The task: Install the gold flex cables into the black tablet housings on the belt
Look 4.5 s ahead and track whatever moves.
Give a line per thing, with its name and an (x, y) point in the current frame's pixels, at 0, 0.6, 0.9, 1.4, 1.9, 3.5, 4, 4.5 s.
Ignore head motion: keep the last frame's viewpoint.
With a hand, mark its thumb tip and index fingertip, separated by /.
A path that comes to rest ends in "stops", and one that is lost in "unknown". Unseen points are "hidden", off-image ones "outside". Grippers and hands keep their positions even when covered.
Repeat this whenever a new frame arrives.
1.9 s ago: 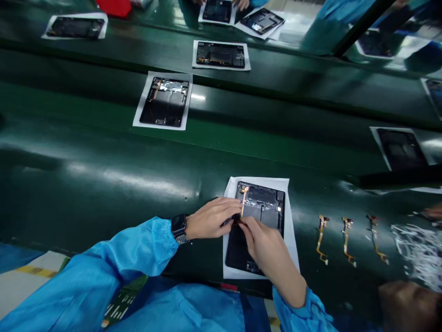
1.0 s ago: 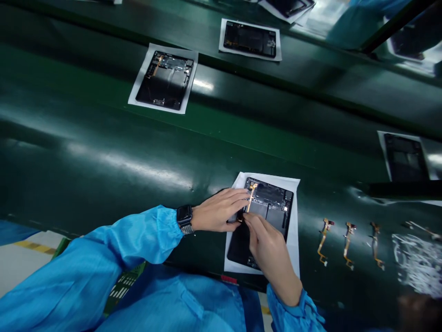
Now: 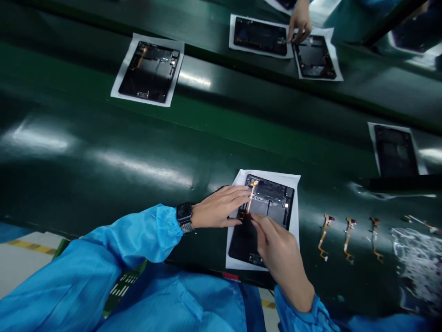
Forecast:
black tablet housing on white paper: (262, 221) (262, 221) (266, 227) (254, 207) (256, 103) (218, 95) stops
black tablet housing on white paper: (396, 153) (396, 153) (396, 153) (396, 153) (396, 153) (263, 213) (254, 222) (254, 222)
gold flex cable: (250, 197) (251, 200) (250, 203) (237, 183) hidden (206, 79) stops
gold flex cable: (323, 237) (323, 237) (323, 237) (323, 237) (316, 233) hidden (305, 250) (252, 192)
small orange-brown pry tool: hidden hidden (303, 237) hidden hidden hidden (370, 275) (331, 235)
left hand: (242, 224)/(255, 202) (242, 226)/(255, 203) (257, 202)/(262, 186) (261, 160)/(256, 161) (306, 84)/(304, 75) (224, 244)/(230, 238) (277, 274)/(293, 227) (235, 208)/(243, 203)
right hand: (257, 225)/(248, 218) (254, 225)/(246, 217) (313, 234)/(307, 229) (351, 222)/(343, 221) (341, 219)/(340, 222) unknown

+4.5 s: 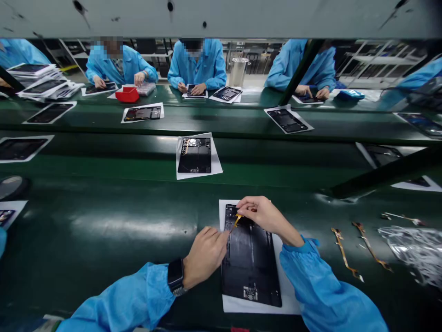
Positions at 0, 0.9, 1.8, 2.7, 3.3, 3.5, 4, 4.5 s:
small orange-brown pry tool: (287, 243) (259, 217) hidden hidden hidden hidden hidden hidden

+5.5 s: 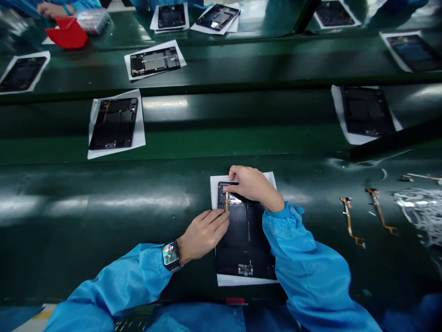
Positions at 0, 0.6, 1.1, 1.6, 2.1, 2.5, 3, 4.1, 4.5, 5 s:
gold flex cable: (227, 202) (229, 200) (230, 200) (227, 200) (224, 201) (230, 201) (232, 201) (228, 199) (234, 201) (236, 201)
small orange-brown pry tool: hidden (247, 194) (247, 229) (246, 226) (245, 227) (229, 224) (227, 223) (223, 227) (222, 224) (219, 227)
left hand: (224, 227)/(229, 222) (223, 233)/(229, 223) (221, 231)/(229, 219) (221, 233)/(229, 222) (218, 234)/(227, 221) (212, 232)/(219, 220) (221, 223)/(218, 222) (216, 234)/(220, 210) (218, 232)/(220, 212) (219, 241)/(219, 211)
right hand: (226, 188)/(232, 181) (250, 193)/(243, 195) (248, 224)/(251, 227) (249, 224)/(249, 224) (249, 225)/(248, 223) (233, 227)/(227, 225) (232, 224)/(227, 224) (233, 228)/(224, 227) (228, 227)/(224, 227) (226, 231)/(220, 227)

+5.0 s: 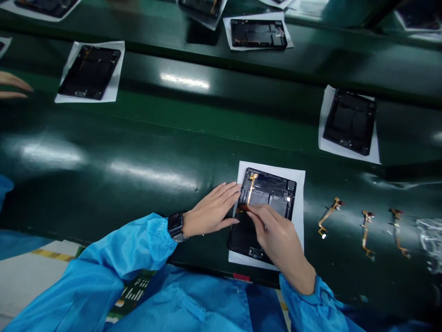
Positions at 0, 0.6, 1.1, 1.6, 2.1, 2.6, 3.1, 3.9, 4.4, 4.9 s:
black tablet housing on white paper: (262, 216) (262, 216) (262, 216) (261, 218) (244, 209) (217, 98) (198, 98) stops
black tablet housing on white paper: (350, 122) (350, 122) (350, 122) (350, 122) (350, 122) (350, 122) (337, 108) (269, 224) (262, 227) (262, 227)
gold flex cable: (251, 191) (249, 189) (251, 189) (242, 190) (223, 185) (206, 140) (186, 85) stops
gold flex cable: (327, 216) (327, 216) (327, 216) (327, 216) (340, 216) (318, 213) (320, 202) (401, 303) (275, 227) (259, 192)
small orange-brown pry tool: (244, 208) (243, 209) (242, 210) (296, 209) hidden hidden hidden hidden (339, 225) hidden
left hand: (239, 222)/(246, 194) (239, 221)/(246, 195) (240, 222)/(246, 196) (246, 201)/(252, 186) (263, 164)/(259, 166) (283, 54)/(278, 47) (298, 142)/(301, 137) (264, 273)/(263, 268) (271, 245)/(284, 218) (254, 209)/(257, 206)
right hand: (252, 213)/(245, 208) (245, 210)/(242, 212) (246, 210)/(244, 211) (303, 208)/(296, 202) (349, 209)/(339, 216) (354, 202)/(345, 202) (363, 200)/(352, 197) outside (305, 218)/(295, 213) (264, 180)/(261, 182)

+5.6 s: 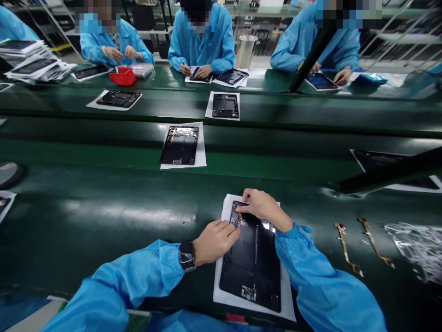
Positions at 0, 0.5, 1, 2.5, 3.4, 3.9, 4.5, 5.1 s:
small orange-brown pry tool: hidden hidden hidden hidden (256, 218) (256, 235) (257, 235) (254, 240)
left hand: (236, 234)/(239, 230) (234, 235)/(239, 231) (237, 238)/(241, 234) (238, 237)/(241, 235) (238, 246)/(242, 229) (234, 249)/(241, 230) (236, 246)/(241, 227) (231, 250)/(239, 235)
right hand: (239, 207)/(246, 202) (239, 206)/(245, 203) (239, 205)/(246, 203) (239, 206)/(247, 202) (259, 218)/(250, 218) (257, 227)/(255, 227) (257, 225)/(259, 232) (258, 242)/(254, 236)

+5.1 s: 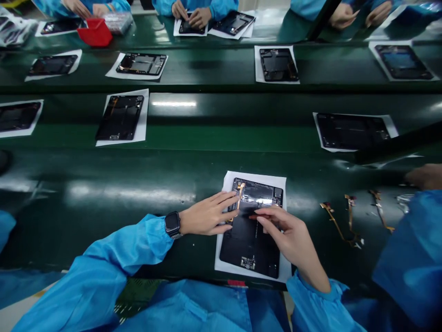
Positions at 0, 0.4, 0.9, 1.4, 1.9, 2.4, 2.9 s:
small orange-brown pry tool: (255, 217) (252, 216) (248, 218) (235, 216) (233, 216) (232, 219) (236, 217)
left hand: (232, 227)/(239, 212) (229, 229)/(236, 215) (229, 227)/(238, 212) (229, 226)/(241, 203) stops
right hand: (259, 218)/(256, 213) (253, 220)/(249, 214) (249, 222)/(244, 214) (237, 220)/(234, 218) (234, 220)/(233, 218) (233, 222)/(232, 219) (236, 218)/(236, 217)

